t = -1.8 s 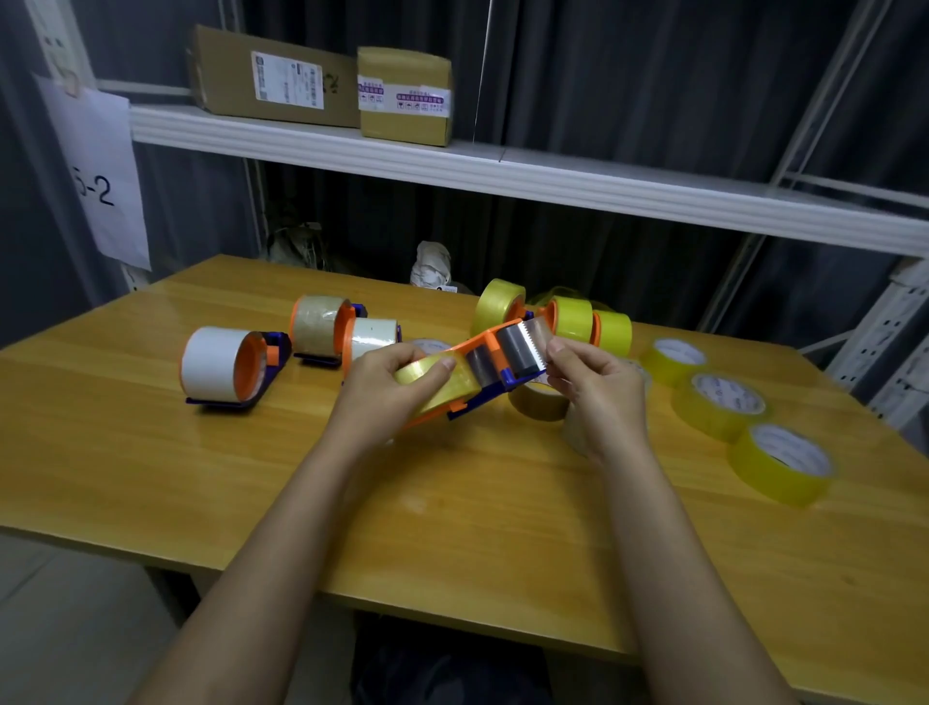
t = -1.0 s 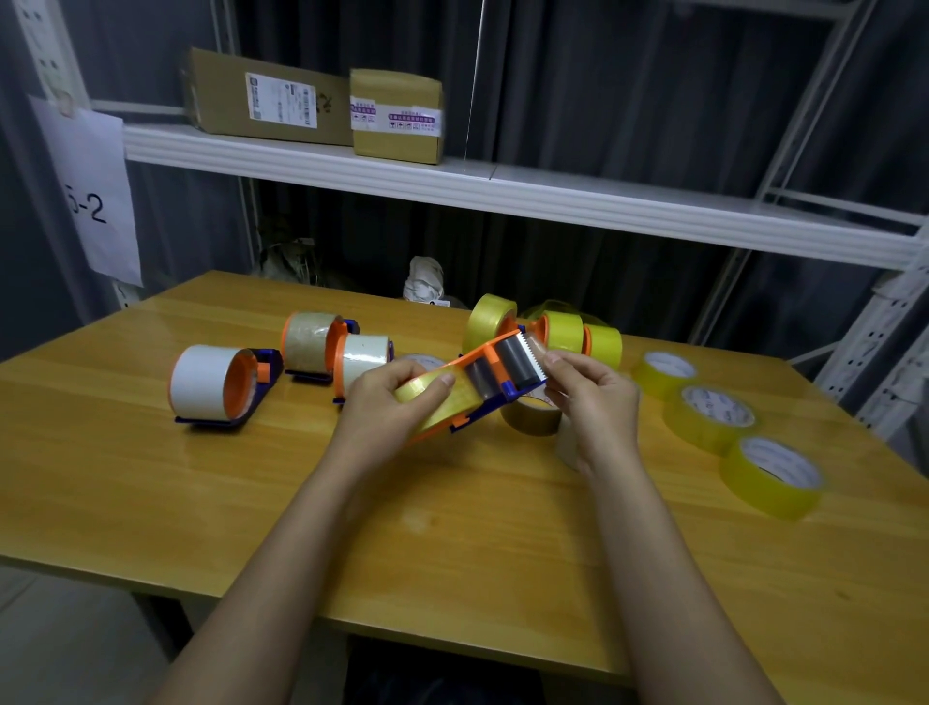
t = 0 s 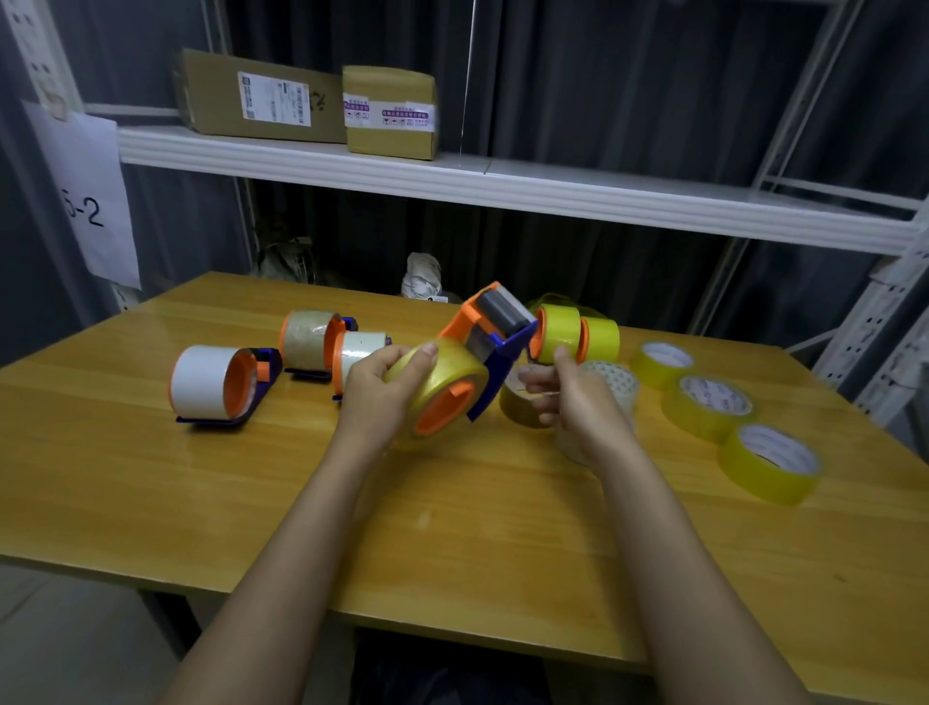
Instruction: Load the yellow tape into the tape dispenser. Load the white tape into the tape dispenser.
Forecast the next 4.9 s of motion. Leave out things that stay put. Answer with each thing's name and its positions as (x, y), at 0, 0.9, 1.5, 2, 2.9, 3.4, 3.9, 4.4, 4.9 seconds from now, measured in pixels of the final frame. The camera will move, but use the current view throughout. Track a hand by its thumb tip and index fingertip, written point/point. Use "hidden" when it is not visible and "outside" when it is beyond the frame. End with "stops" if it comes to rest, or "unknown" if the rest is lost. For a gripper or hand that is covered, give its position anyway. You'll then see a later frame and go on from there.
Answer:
orange and blue dispenser with glossy yellow tape: (464, 363) (477, 357) (455, 315) (530, 308) (414, 290) (418, 314) (445, 323) (458, 319) (458, 312)
left hand: (432, 344)/(435, 367) (438, 322)/(453, 359) (420, 264)/(450, 294) (463, 291)/(471, 302) (424, 261)/(426, 271) (424, 279)/(406, 287) (452, 289)/(433, 296) (468, 284)/(440, 283) (386, 302)/(351, 300)
right hand: (559, 345)/(518, 370) (522, 314)/(505, 302) (430, 352)/(470, 306) (535, 302)/(525, 310) (422, 249)/(406, 283) (452, 300)/(478, 259) (479, 348)/(493, 280) (477, 332)/(494, 269) (417, 355)/(412, 334)

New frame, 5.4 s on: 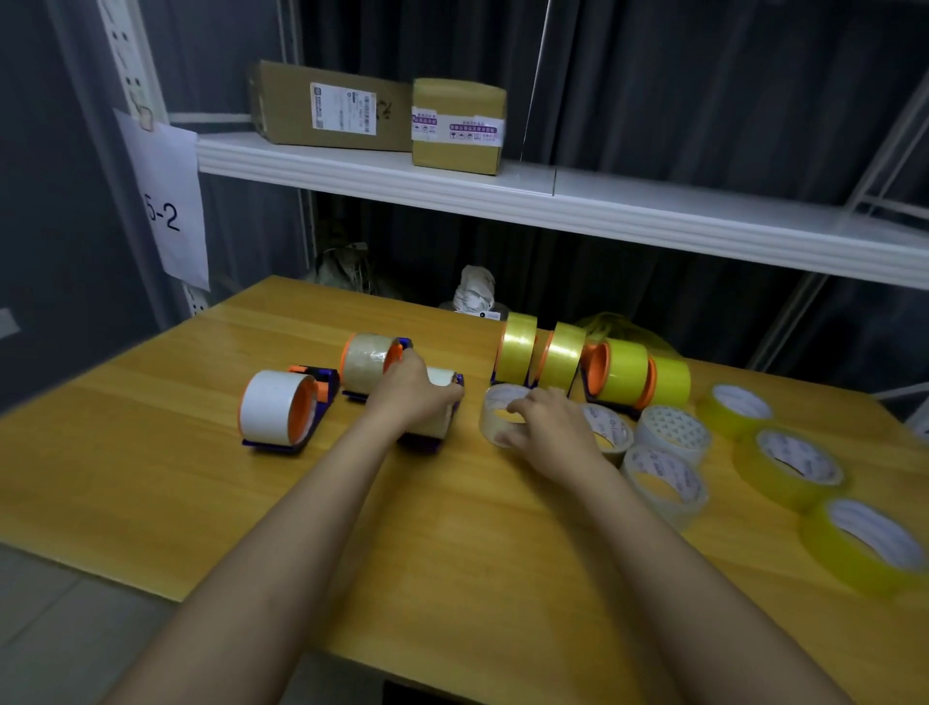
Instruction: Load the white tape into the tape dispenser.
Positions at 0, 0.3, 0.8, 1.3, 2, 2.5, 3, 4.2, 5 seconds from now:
thin clear tape roll: (504, 414) (522, 417) stops
orange and blue tape dispenser: (433, 410) (434, 436) (496, 489) (544, 450) (546, 467) (536, 461) (534, 464) (550, 427) (554, 411)
whitish tape roll: (433, 404) (438, 412) (495, 447) (546, 412) (541, 436) (525, 433) (525, 437) (548, 426) (551, 441)
left hand: (458, 382)/(420, 362) (479, 350)/(444, 351) (515, 333)/(529, 381) (533, 392)/(530, 359) (536, 414)/(527, 374) (522, 400)/(506, 375) (526, 406)/(507, 379) (517, 387)/(542, 394) (511, 392)/(541, 427)
right hand: (499, 424)/(508, 403) (492, 409)/(493, 378) (503, 440)/(506, 397) (552, 408)/(579, 374) (557, 443)/(560, 399) (555, 442)/(544, 407) (557, 443)/(552, 408) (583, 411)/(587, 374) (524, 437)/(563, 395)

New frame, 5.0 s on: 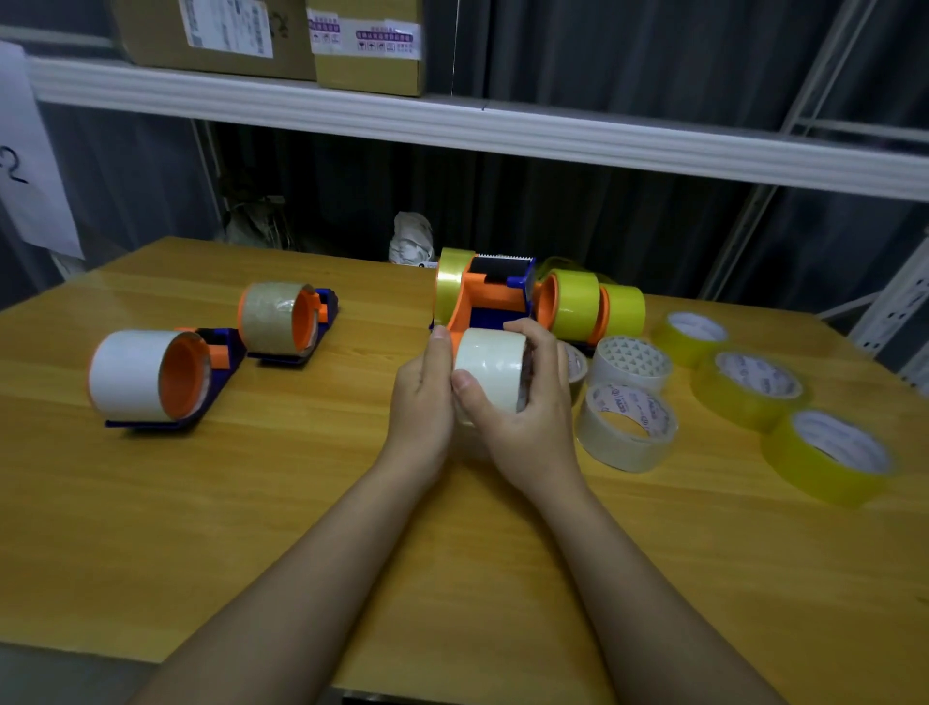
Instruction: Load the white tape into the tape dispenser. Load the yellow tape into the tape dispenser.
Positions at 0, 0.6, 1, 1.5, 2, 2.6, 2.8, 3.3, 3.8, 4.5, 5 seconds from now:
orange and blue tape dispenser: (486, 327) (469, 319) (439, 302) (536, 294) (611, 309) (657, 305) (698, 310) (678, 310) (486, 306) (470, 329) (463, 335)
whitish tape roll: (491, 374) (506, 369) (530, 348) (674, 353) (702, 435) (679, 423) stops
yellow tape roll: (829, 456) (829, 456) (829, 456) (829, 456) (829, 456) (829, 456) (811, 436) (797, 385) (547, 337) (517, 364) (486, 375)
left hand: (441, 323)/(481, 363) (421, 316)/(460, 361) (397, 302)/(432, 343) (507, 280)/(526, 338) (578, 290)/(596, 344) (624, 282)/(626, 349) (663, 287)/(676, 352) (643, 285)/(645, 355) (453, 285)/(482, 340) (443, 312)/(460, 370) (418, 314)/(470, 357)
right hand: (457, 371)/(503, 318) (478, 355)/(512, 313) (497, 336)/(543, 293) (648, 359)/(700, 280) (682, 442)/(692, 370) (739, 387)/(754, 359) (782, 407)/(832, 377) (776, 386)/(850, 335) (557, 301)/(580, 285) (530, 332)/(525, 316) (486, 359)/(503, 311)

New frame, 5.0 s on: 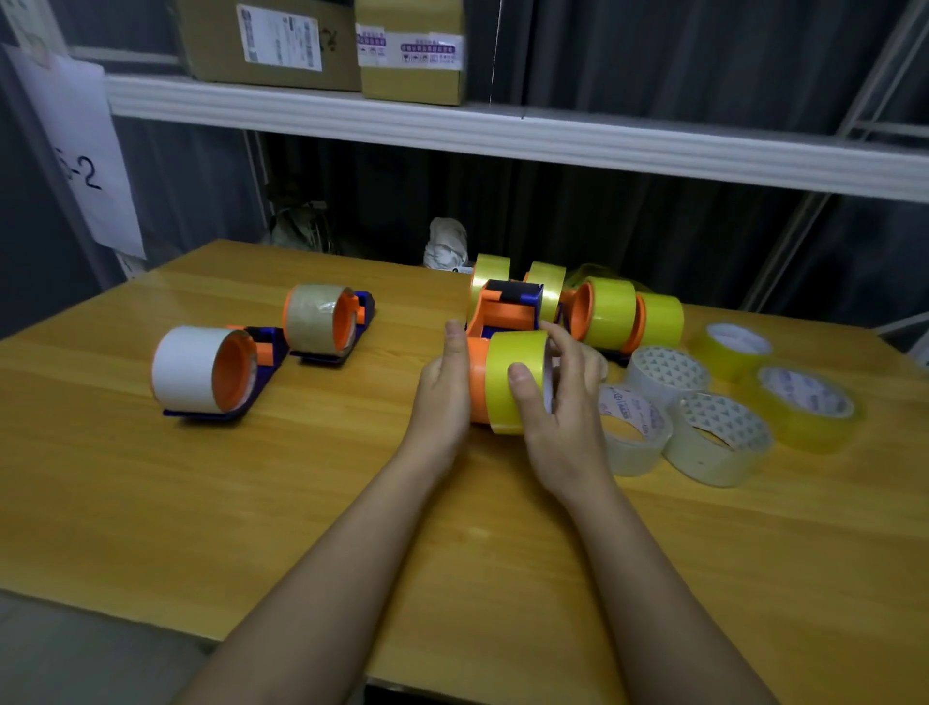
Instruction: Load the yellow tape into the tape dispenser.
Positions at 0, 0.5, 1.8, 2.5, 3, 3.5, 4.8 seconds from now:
orange and blue tape dispenser: (498, 342) (506, 339) (511, 300) (501, 299) (515, 300) (519, 292) (507, 342)
yellow tape roll: (518, 381) (528, 388) (507, 348) (498, 337) (509, 337) (509, 341) (488, 373)
left hand: (455, 320)/(504, 363) (475, 331)/(514, 388) (450, 312)/(492, 325) (434, 317)/(486, 330) (474, 337)/(486, 331) (480, 333)/(478, 310) (469, 368)/(496, 350)
right hand: (520, 366)/(538, 318) (541, 356)/(535, 338) (530, 355)/(571, 309) (542, 343)/(519, 340) (553, 341)/(545, 335) (545, 354)/(546, 332) (468, 422)/(513, 319)

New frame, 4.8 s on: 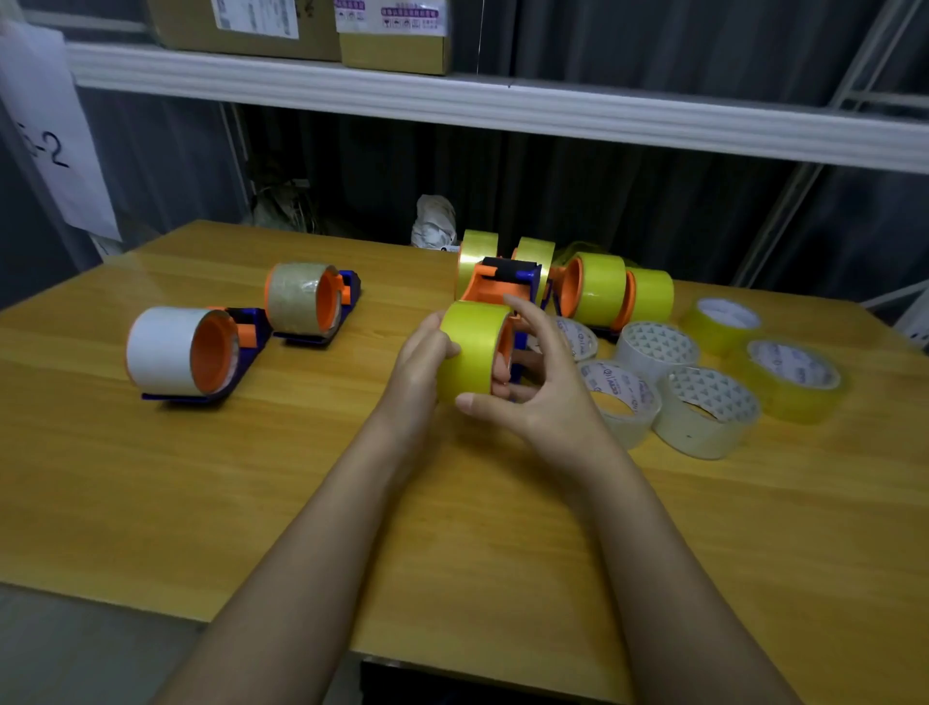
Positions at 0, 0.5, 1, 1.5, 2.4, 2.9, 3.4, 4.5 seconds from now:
left hand: (455, 344)/(482, 326) (457, 342)/(485, 317) (464, 351)/(493, 323) (464, 351)/(496, 321) (462, 350)/(490, 325) (471, 334)/(492, 327) (462, 357)/(493, 328) (463, 332)/(490, 326)
right hand: (454, 399)/(499, 294) (461, 392)/(505, 292) (476, 353)/(517, 306) (482, 358)/(509, 312) (486, 348)/(515, 303) (475, 375)/(507, 296) (478, 370)/(512, 297) (479, 368)/(513, 299)

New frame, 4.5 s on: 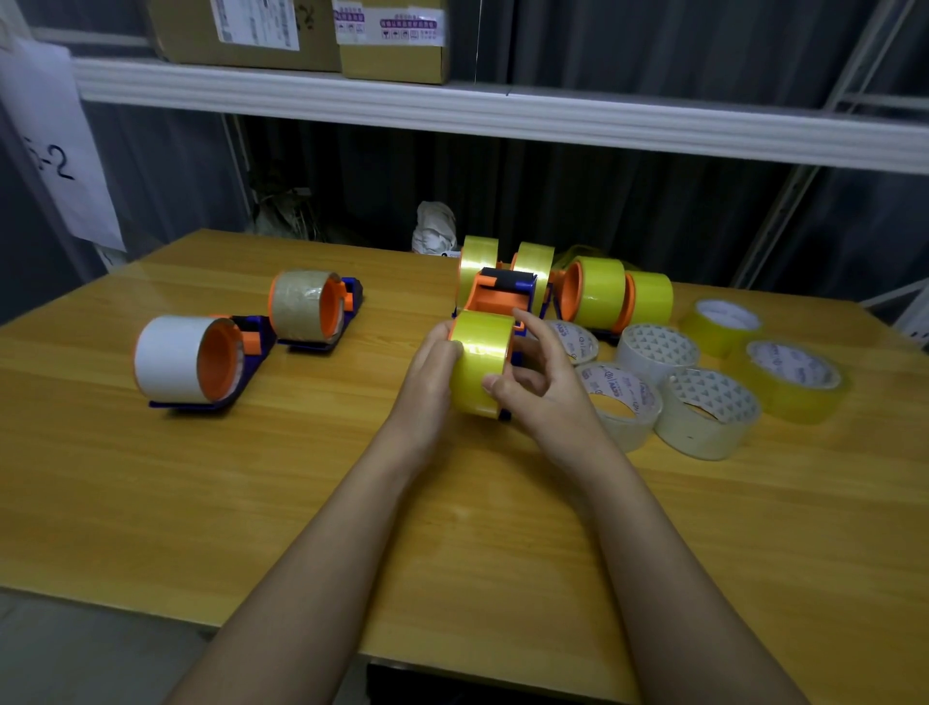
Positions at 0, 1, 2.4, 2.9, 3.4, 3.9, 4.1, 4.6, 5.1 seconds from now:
yellow tape roll: (480, 360) (483, 363) (484, 360) (484, 361) (491, 358) (507, 382) (511, 380) stops
left hand: (465, 337)/(492, 330) (462, 344)/(499, 328) (470, 347)/(498, 329) (478, 352)/(500, 327) (476, 345)/(499, 332) (514, 391)/(527, 343) (524, 393)/(530, 340) (528, 397)/(539, 351) (530, 398)/(544, 357)
right hand: (482, 372)/(514, 303) (485, 375)/(511, 306) (483, 380)/(506, 305) (483, 381)/(505, 307) (495, 366)/(501, 319) (519, 356)/(517, 346) (518, 371)/(511, 335) (519, 377)/(521, 345) (510, 376)/(525, 352)

